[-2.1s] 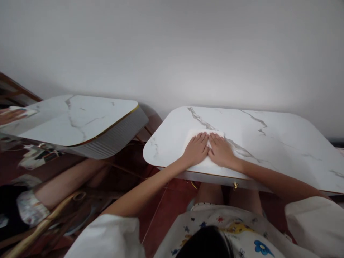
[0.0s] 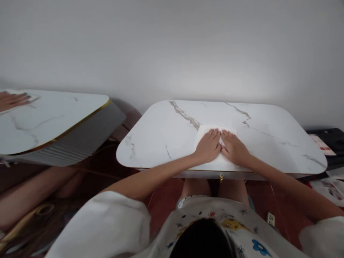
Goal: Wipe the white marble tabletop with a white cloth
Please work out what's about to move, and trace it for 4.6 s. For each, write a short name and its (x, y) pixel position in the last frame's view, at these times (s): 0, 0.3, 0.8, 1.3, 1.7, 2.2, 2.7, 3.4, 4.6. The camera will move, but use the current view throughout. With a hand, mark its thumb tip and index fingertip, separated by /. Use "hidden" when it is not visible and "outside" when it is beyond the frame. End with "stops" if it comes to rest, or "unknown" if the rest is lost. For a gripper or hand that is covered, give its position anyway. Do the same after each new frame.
white cloth: (219, 146) (211, 119) (209, 105) (219, 117) (212, 147) (242, 151) (214, 113) (230, 115) (237, 120)
left hand: (218, 142)/(219, 132) (211, 114)/(211, 107) (209, 102)/(210, 99) (219, 113)/(220, 107) (212, 144)/(214, 133) (243, 145)/(241, 132) (215, 110)/(215, 103) (232, 113)/(232, 105) (239, 114)/(240, 108)
right hand: (221, 145)/(219, 132) (214, 116)/(213, 110) (213, 102)/(211, 98) (222, 115)/(222, 108) (216, 146)/(215, 133) (246, 148)/(242, 134) (219, 111)/(214, 104) (235, 113)/(232, 107) (243, 115)/(239, 109)

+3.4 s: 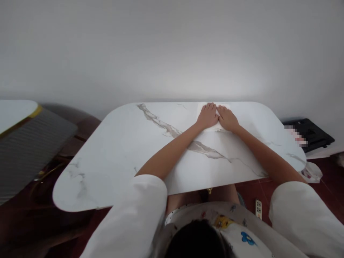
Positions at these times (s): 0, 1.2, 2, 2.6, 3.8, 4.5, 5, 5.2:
white cloth: (214, 117) (222, 121) (234, 120) (260, 165) (246, 115) (277, 141) (260, 115) (250, 107)
left hand: (216, 114)/(216, 106) (224, 116)/(224, 108) (236, 116)/(236, 108) (264, 160)/(260, 144) (252, 112)/(249, 105) (284, 139)/(283, 132) (266, 111)/(266, 107) (253, 104)/(254, 101)
right hand: (219, 115)/(215, 107) (227, 116)/(223, 109) (238, 116)/(235, 109) (266, 159)/(259, 145) (252, 113)/(247, 106) (284, 139)/(280, 130) (267, 112)/(263, 106) (255, 106)/(252, 101)

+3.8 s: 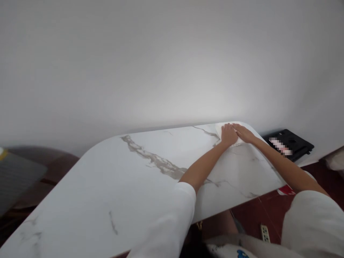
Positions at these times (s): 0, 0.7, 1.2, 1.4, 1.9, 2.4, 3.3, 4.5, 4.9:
white cloth: (231, 134) (263, 156) (243, 132) (234, 126) (189, 131) (115, 144) (83, 234) (148, 138) (136, 168)
left hand: (235, 131)/(232, 125) (268, 153)/(265, 146) (248, 128)/(247, 124) (235, 123)/(236, 121) (187, 128)/(190, 122) (109, 142)/(115, 133) (80, 221)/(90, 195) (145, 134)/(148, 128) (134, 163)/(139, 151)
right hand: (236, 131)/(231, 125) (268, 153)/(263, 145) (249, 129)/(245, 123) (238, 124)/(235, 120) (190, 128)/(189, 123) (113, 142)/(119, 134) (80, 234)/(95, 199) (147, 137)/(151, 128) (135, 169)/(142, 152)

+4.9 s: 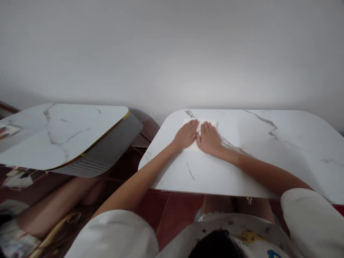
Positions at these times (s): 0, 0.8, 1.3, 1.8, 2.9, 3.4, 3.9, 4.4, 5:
white cloth: (198, 135) (225, 148) (205, 116) (227, 116) (257, 158) (227, 121) (242, 115) (247, 149) (278, 165)
left hand: (197, 131)/(200, 123) (224, 143)/(223, 134) (205, 112)/(206, 109) (228, 113)/(228, 108) (256, 149)/(256, 140) (227, 116)/(228, 111) (243, 113)/(242, 107) (249, 143)/(248, 132) (276, 159)/(274, 143)
right hand: (199, 135)/(203, 124) (227, 148)/(227, 136) (208, 115)/(208, 108) (230, 116)/(230, 109) (262, 159)/(258, 143) (233, 120)/(230, 112) (247, 117)/(244, 108) (254, 150)/(250, 135) (287, 165)/(276, 146)

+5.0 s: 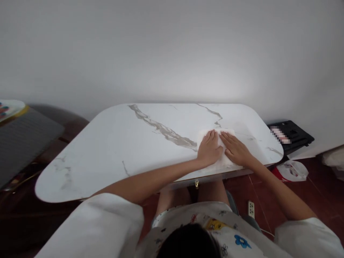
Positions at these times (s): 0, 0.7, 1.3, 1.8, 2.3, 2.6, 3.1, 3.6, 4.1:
white cloth: (220, 150) (201, 111) (220, 123) (237, 154) (242, 137) (224, 119) (229, 109) (250, 135) (263, 139)
left hand: (219, 145)/(218, 132) (203, 107)/(202, 102) (222, 121)/(221, 113) (241, 152)/(237, 137) (247, 134)/(243, 123) (229, 116)/(225, 108) (233, 107)/(230, 101) (256, 134)/(253, 124) (266, 137)/(265, 129)
right hand: (226, 149)/(218, 134) (206, 109)/(202, 103) (224, 124)/(222, 115) (244, 154)/(237, 139) (249, 135)/(243, 124) (230, 117)/(226, 110) (235, 108)/(231, 103) (258, 136)/(254, 126) (269, 139)/(265, 129)

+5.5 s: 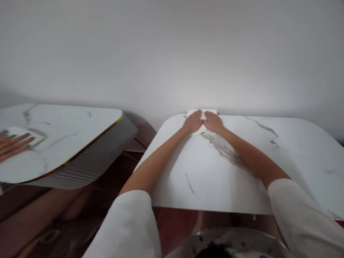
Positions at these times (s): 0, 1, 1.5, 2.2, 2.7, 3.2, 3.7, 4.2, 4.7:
white cloth: (202, 122) (149, 191) (177, 144) (199, 121) (187, 151) (192, 188) (204, 140) (208, 119) (218, 134)
left hand: (202, 120)/(202, 112) (152, 187)/(149, 166) (178, 137)/(179, 130) (198, 117)/(199, 112) (186, 147)/(189, 136) (192, 181)/(191, 163) (205, 135)/(203, 127) (208, 115)/(208, 111) (218, 131)/(219, 123)
right hand: (204, 119)/(203, 113) (153, 187)/(153, 166) (181, 140)/(181, 131) (201, 119)/(201, 113) (186, 152)/(192, 138) (194, 187)/(194, 165) (207, 138)/(205, 128) (211, 117)/(211, 111) (221, 135)/(222, 124)

